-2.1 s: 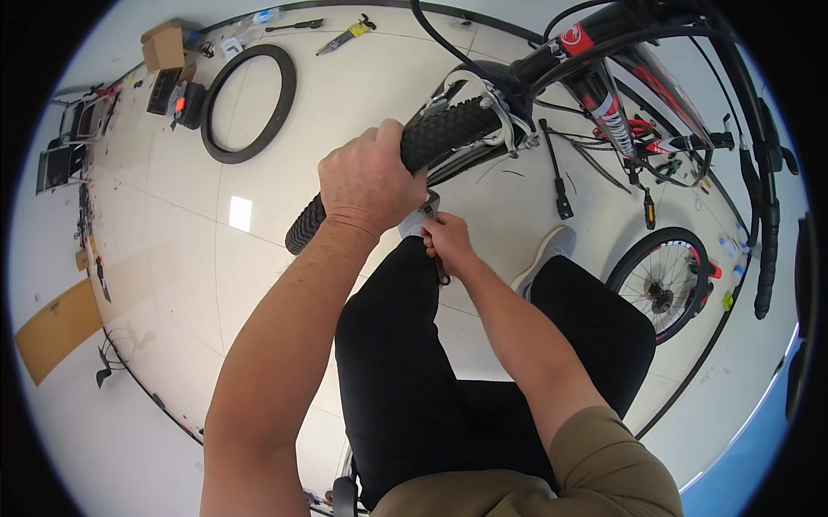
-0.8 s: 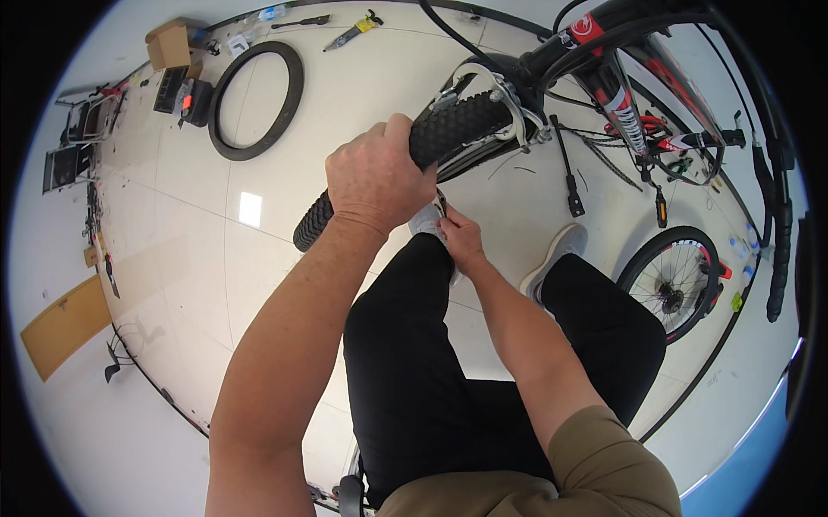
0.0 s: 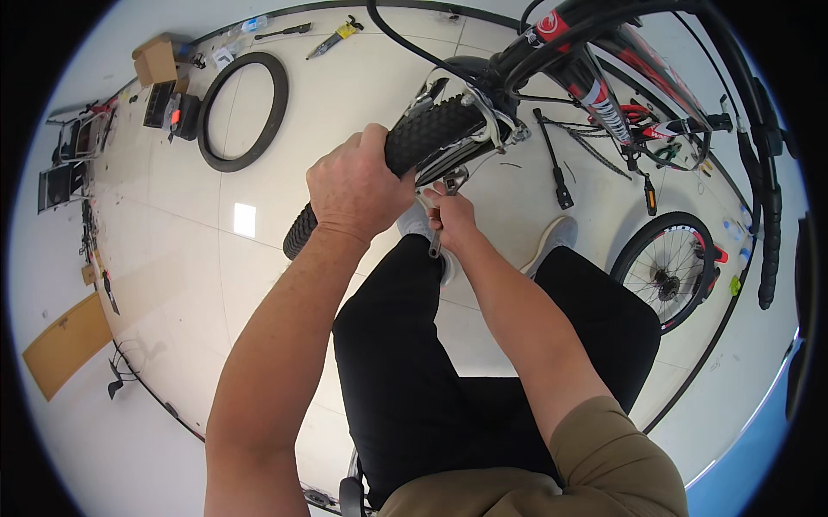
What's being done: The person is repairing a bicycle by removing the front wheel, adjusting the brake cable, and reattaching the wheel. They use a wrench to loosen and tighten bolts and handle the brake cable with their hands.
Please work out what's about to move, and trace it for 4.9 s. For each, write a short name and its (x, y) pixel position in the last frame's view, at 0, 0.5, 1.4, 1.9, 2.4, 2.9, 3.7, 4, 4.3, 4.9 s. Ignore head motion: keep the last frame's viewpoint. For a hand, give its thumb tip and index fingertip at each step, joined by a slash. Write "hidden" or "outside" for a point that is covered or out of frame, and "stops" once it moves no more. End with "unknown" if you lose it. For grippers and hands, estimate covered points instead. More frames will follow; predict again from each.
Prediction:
black and red bicycle: (552, 32) (555, 33) (560, 60) (557, 44) (571, 42) (638, 54) (610, 130) (617, 192) (611, 235) (619, 261)
adjustable wrench: (444, 213) (445, 214) (793, 237) (759, 273) (757, 287) (749, 264) (719, 369) (691, 386) (666, 407) (653, 412)
left hand: (404, 164)/(383, 148) (402, 164)/(383, 153) (414, 167)/(393, 148) (407, 164)/(387, 146) (409, 158)/(386, 133) (423, 201)/(407, 182) (333, 177)/(364, 176) (357, 196)/(407, 190) (381, 197)/(432, 203) (406, 203)/(443, 216)

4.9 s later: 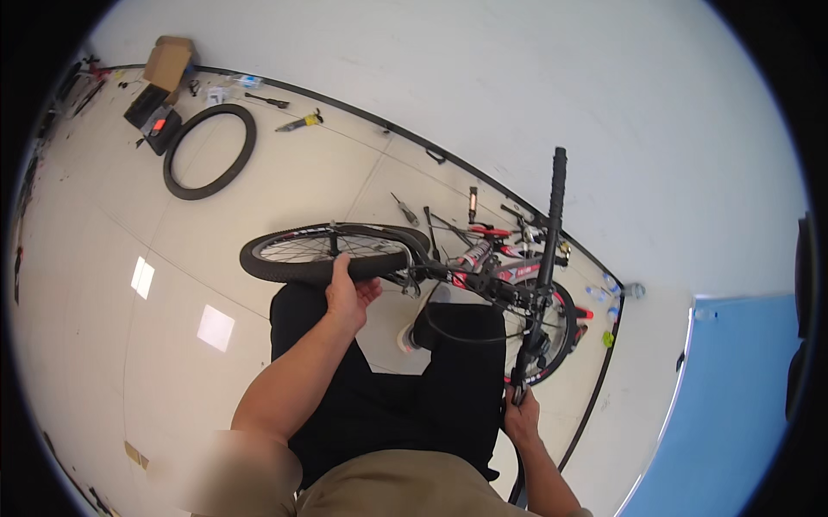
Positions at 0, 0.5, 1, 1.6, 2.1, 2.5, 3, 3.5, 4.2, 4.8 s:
black and red bicycle: (461, 278) (458, 281) (458, 283) (458, 292) (456, 292) (457, 292) (457, 292) (457, 292) (448, 291) (459, 305)
adjustable wrench: (519, 396) (516, 393) (516, 391) (514, 392) (513, 392) (580, 398) (414, 246) (364, 222) (362, 203) (347, 213)
left hand: (345, 254)/(364, 266) (343, 252)/(362, 263) (352, 254)/(373, 267) (358, 249)/(374, 260) (352, 258)/(371, 275) (399, 338)/(399, 336) (425, 367)/(436, 358) (452, 388)/(453, 377) stops
right hand: (508, 387)/(510, 391) (507, 389)/(514, 385) (507, 392)/(516, 384) (500, 395)/(504, 386) (512, 399)/(512, 388) (573, 403)/(569, 394) (425, 250)/(416, 241) (374, 220)/(367, 218) (354, 213)/(366, 213) (343, 225)/(349, 226)

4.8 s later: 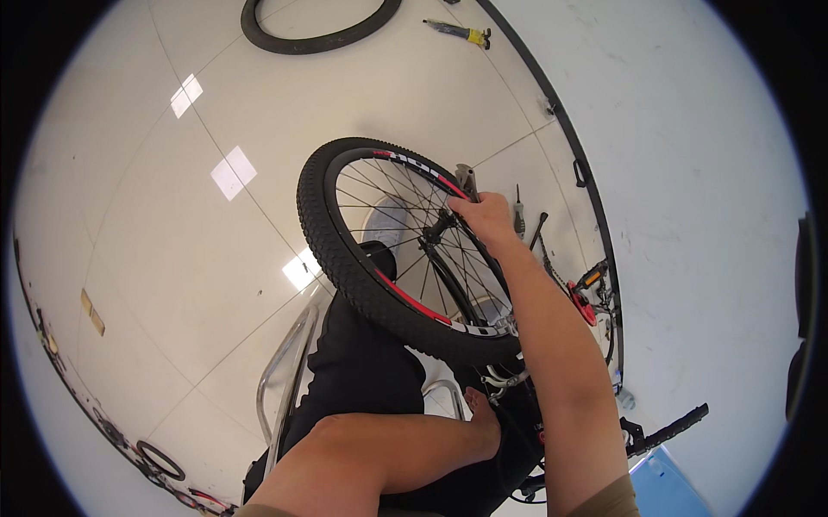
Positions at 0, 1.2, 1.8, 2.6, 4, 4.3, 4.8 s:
black and red bicycle: (537, 429) (544, 430) (566, 455) (544, 414) (540, 401) (533, 392) (540, 388)
adjustable wrench: (472, 194) (518, 196) outside (511, 465) (504, 465) (499, 462) (500, 459)
left hand: (458, 443)/(460, 423) (454, 430)/(454, 409) (433, 408)/(448, 388) (441, 328)/(460, 300) (473, 381)/(491, 341) (465, 370)/(479, 334) outside/(411, 509)
right hand: (459, 206)/(463, 209) (501, 202)/(503, 211) (619, 498)/(628, 487) (493, 471)/(505, 455) (480, 474)/(486, 461) (479, 473)/(484, 463) (485, 466)/(491, 458)

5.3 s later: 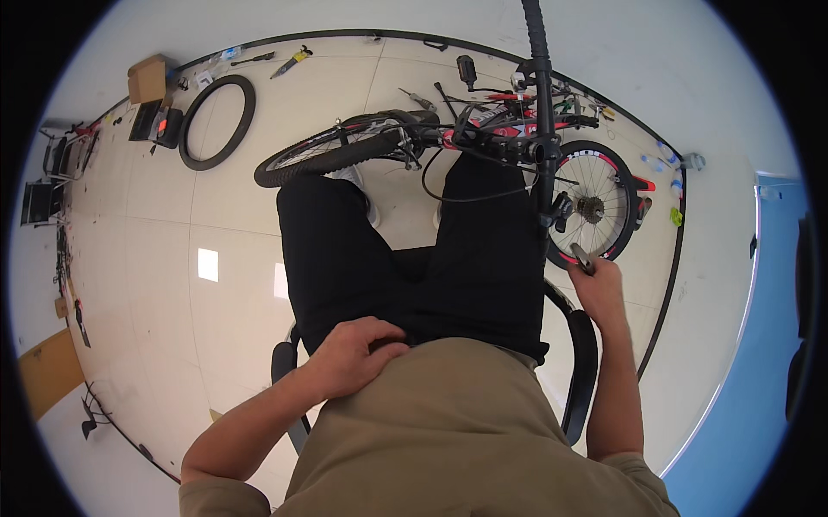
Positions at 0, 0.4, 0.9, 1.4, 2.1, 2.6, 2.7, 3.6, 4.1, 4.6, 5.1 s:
adjustable wrench: (586, 264) (469, 324) (449, 324) (447, 331) (443, 335) (472, 318) (481, 306) (591, 245) (565, 260) (567, 254) (573, 266)
left hand: (404, 354)/(403, 342) (411, 393)/(418, 383) (345, 390)/(349, 377) (386, 411)/(400, 391) (416, 378)/(417, 343) (403, 366)/(409, 352) (398, 370)/(405, 357) (352, 180)/(347, 164) (361, 183)/(357, 177) (359, 182)/(356, 177) (388, 168)/(385, 154)
right hand: (568, 268)/(576, 277) (467, 333)/(469, 327) (448, 352)/(453, 335) (452, 368)/(450, 347) (449, 360)/(449, 337) (466, 346)/(464, 337) (464, 345)/(466, 339) (572, 243)/(578, 219) (548, 259)/(551, 241) (548, 256)/(554, 242) (556, 250)/(562, 244)

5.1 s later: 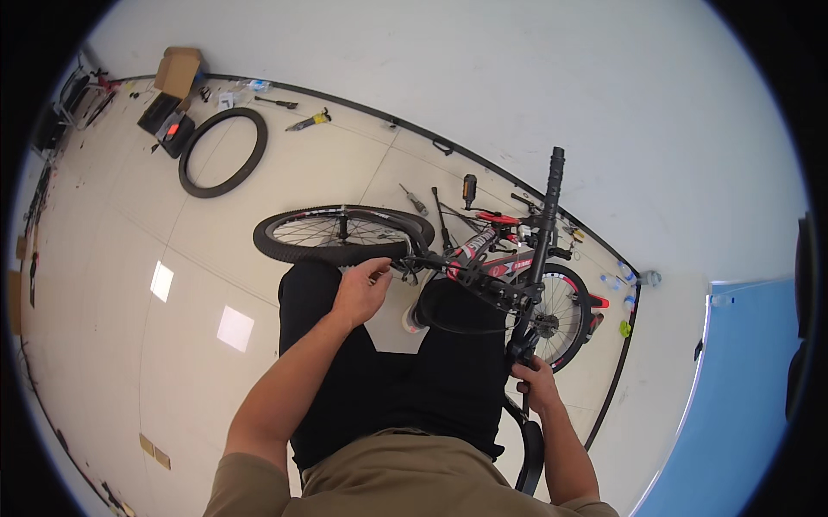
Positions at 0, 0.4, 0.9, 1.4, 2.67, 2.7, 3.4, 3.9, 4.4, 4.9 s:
black and red bicycle: (454, 271) (448, 269) (439, 266) (434, 266) (445, 267) (445, 267) (440, 268) (443, 270) (454, 273) (461, 273)
adjustable wrench: (528, 381) (558, 375) (586, 345) (574, 349) (476, 395) (479, 395) (560, 343) (557, 337) (558, 320) hidden
left hand: (388, 275)/(387, 260) (403, 270)/(403, 256) (403, 278)/(405, 265) (404, 280)/(402, 259) (410, 281)/(408, 264) (409, 281)/(408, 266) (406, 283)/(405, 263) (406, 283)/(405, 262) (404, 273)/(406, 265) (412, 265)/(410, 262)
right hand: (516, 367)/(521, 363) (551, 359)/(548, 350) (597, 327)/(592, 321) (606, 342)/(595, 333) (504, 399)/(504, 396) (508, 397)/(508, 393) (583, 358)/(586, 354) (560, 349)/(570, 339) (568, 321)/(577, 300) (438, 235)/(440, 238)

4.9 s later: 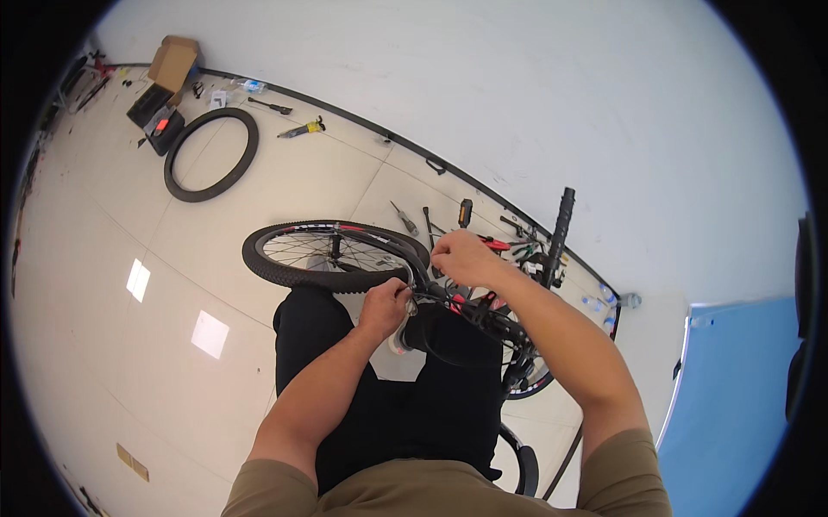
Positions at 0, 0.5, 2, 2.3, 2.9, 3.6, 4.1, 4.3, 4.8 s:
right hand: (439, 266)/(439, 267) (437, 282)/(437, 286) stops

